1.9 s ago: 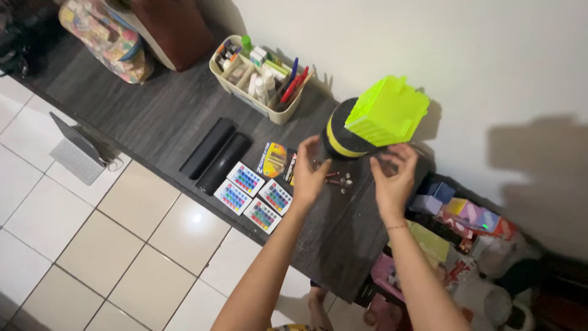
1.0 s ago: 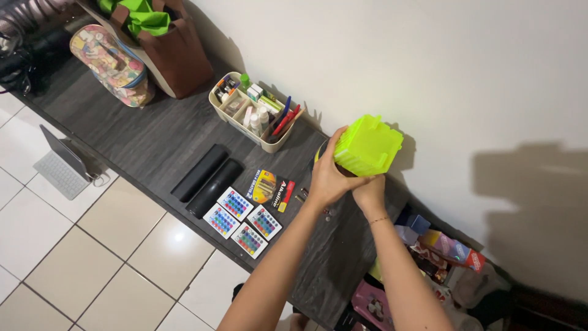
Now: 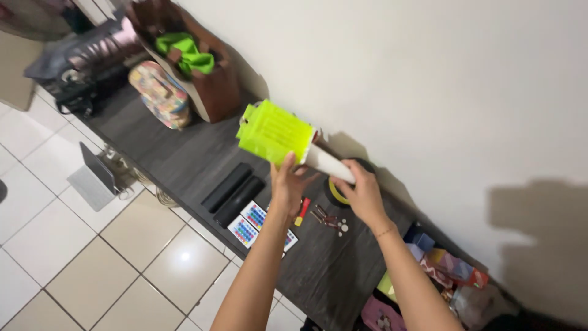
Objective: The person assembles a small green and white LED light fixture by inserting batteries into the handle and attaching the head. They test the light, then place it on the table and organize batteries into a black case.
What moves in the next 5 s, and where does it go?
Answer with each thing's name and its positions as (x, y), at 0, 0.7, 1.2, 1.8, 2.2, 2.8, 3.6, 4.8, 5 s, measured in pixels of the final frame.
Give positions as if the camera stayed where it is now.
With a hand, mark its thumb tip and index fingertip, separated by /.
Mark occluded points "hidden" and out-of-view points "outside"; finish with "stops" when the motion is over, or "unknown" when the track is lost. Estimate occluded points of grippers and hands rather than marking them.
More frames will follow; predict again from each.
green light head with white neck: (277, 135) (146, 133) (138, 121) (208, 134) (254, 169) (309, 192) (317, 185) (314, 175) (314, 175)
white handle with green strap: (338, 169) (243, 196) (218, 219) (249, 199) (294, 221) (337, 216) (342, 205) (320, 203) (310, 208)
left hand: (292, 155)/(286, 145) (212, 167)/(177, 145) (161, 147)/(183, 131) (202, 139)/(238, 143) (263, 193)/(270, 187) (310, 190)/(296, 186) (316, 175)/(330, 183) (311, 195)/(318, 183) (301, 188)/(316, 188)
right hand: (331, 177)/(340, 165) (254, 196)/(258, 159) (217, 195)/(228, 180) (244, 162)/(250, 152) (276, 187)/(282, 165) (324, 205)/(323, 190) (335, 191)/(332, 183) (315, 199)/(316, 190) (302, 217)/(309, 200)

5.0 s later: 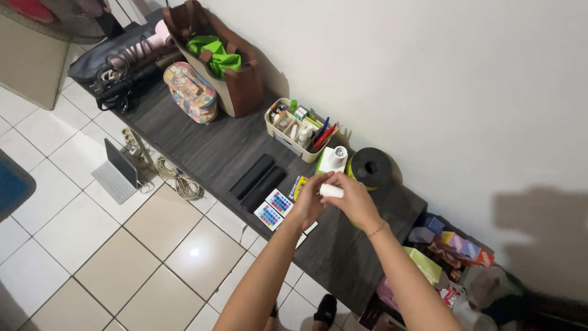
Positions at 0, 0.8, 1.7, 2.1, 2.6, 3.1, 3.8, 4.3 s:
white handle with green strap: (332, 191) (334, 211) (325, 210) stops
yellow and black battery pack: (300, 188) (300, 188) (312, 187) (315, 189) (311, 185) stops
left hand: (319, 174)/(333, 174) (298, 190)/(302, 188) (308, 208)/(307, 182) (310, 209)/(309, 188) (312, 203)/(306, 183) stops
right hand: (323, 201)/(328, 184) (326, 215)/(335, 204) (325, 201)/(327, 194) (322, 203)/(326, 194) (316, 201)/(319, 190) (314, 202)/(315, 191) stops

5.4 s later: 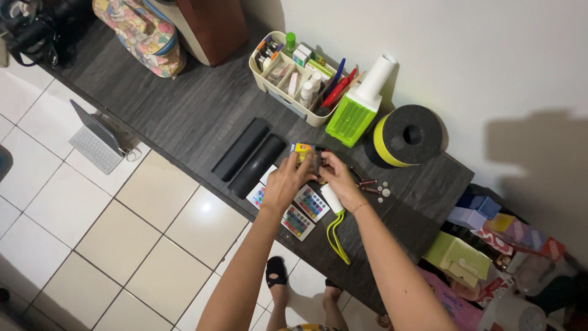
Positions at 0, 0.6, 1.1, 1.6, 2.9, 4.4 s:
black cylindrical battery holder: hidden hidden hidden hidden (318, 169) (359, 192)
yellow and black battery pack: (308, 156) (310, 156) (313, 155) (310, 157) (319, 182) (319, 182)
small AAA battery: hidden hidden hidden (325, 166) (350, 171) (370, 203)
left hand: (313, 176)/(310, 153) (317, 177)/(315, 152) (321, 171)/(318, 146) (309, 175)/(311, 149) (331, 164)/(325, 157) (365, 203)/(366, 166)
right hand: (319, 168)/(316, 156) (318, 169)/(315, 157) (324, 159)/(321, 150) (321, 165)/(325, 161) (355, 170)/(354, 162) (378, 221)/(380, 211)

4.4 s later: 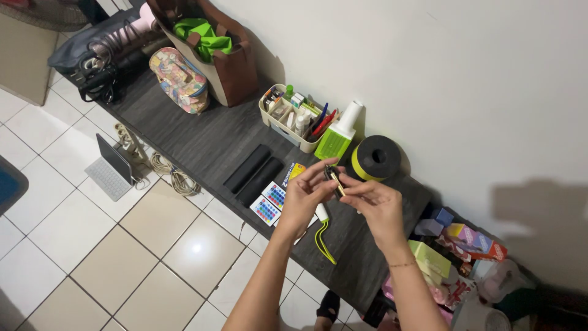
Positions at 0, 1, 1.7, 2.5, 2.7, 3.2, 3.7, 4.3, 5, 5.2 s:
black cylindrical battery holder: (332, 177) (316, 181) (309, 172) (315, 150) (314, 149) (313, 150) (319, 151) (319, 156) (309, 177) (311, 185)
small AAA battery: (339, 186) (319, 182) (311, 175) hidden hidden hidden hidden hidden hidden hidden
small AAA battery: hidden (336, 192) (331, 164) (338, 151) (329, 147) (326, 158) (325, 150) (322, 156) hidden hidden
left hand: (335, 183)/(336, 160) (322, 181)/(317, 169) (310, 170)/(306, 158) (311, 150)/(314, 119) (308, 150)/(313, 117) (309, 151)/(315, 119) (317, 154)/(324, 123) (317, 155)/(325, 127) (314, 178)/(311, 167) (311, 180)/(314, 173)
right hand: (345, 199)/(346, 191) (341, 191)/(341, 185) (331, 168)/(331, 160) (334, 157)/(340, 135) (338, 154)/(338, 140) (331, 155)/(340, 144) (320, 167)/(327, 136) (323, 180)/(323, 143) (348, 182)/(344, 176) (336, 187)/(337, 180)

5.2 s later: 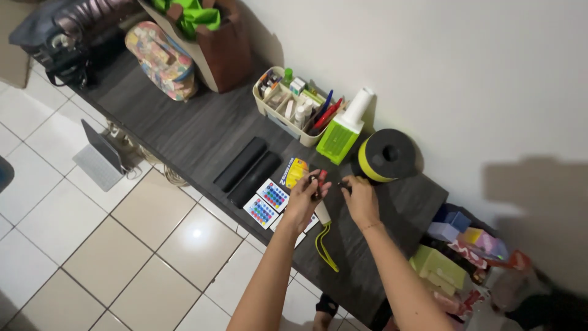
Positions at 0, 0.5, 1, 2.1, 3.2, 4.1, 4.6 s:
white handle with green strap: (322, 212) (322, 212) (322, 212) (322, 212) (322, 212) (328, 204) (351, 200)
black cylindrical battery holder: (314, 187) (310, 170) (298, 154) (272, 154) (321, 181) (340, 185) (356, 179)
small AAA battery: (345, 186) (334, 162) (316, 141) (273, 174) hidden hidden hidden
left hand: (315, 180)/(318, 171) (306, 166)/(313, 156) (284, 147)/(305, 121) (270, 149)/(285, 117) (327, 196)/(303, 172) (336, 210)/(326, 193) (357, 201)/(340, 178)
right hand: (343, 189)/(345, 181) (334, 166)/(335, 156) (325, 142)/(332, 123) (265, 202)/(256, 133) (327, 177)/(326, 170) (343, 181)/(346, 171) (356, 185)/(357, 170)

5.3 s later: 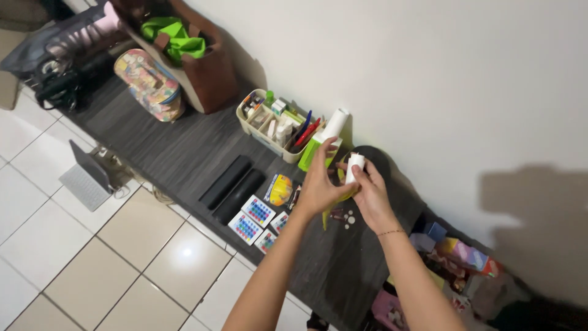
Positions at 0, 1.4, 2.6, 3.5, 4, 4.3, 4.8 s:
green light head with white neck: (321, 150) (263, 143) (205, 73) (87, 58) hidden hidden hidden
white handle with green strap: (355, 170) (360, 180) outside outside hidden hidden hidden
black cylindrical battery holder: hidden (348, 161) hidden (356, 158) (308, 205) (292, 252) (281, 315)
left hand: (357, 183)/(334, 136) (297, 168)/(300, 139) (265, 185)/(324, 176) (194, 134)/(92, 83) unknown
right hand: (357, 167)/(351, 158) (357, 185)/(363, 159) (311, 233)/(316, 155) (314, 210)/(312, 163) (330, 296)/(321, 210) outside/(301, 241) outside

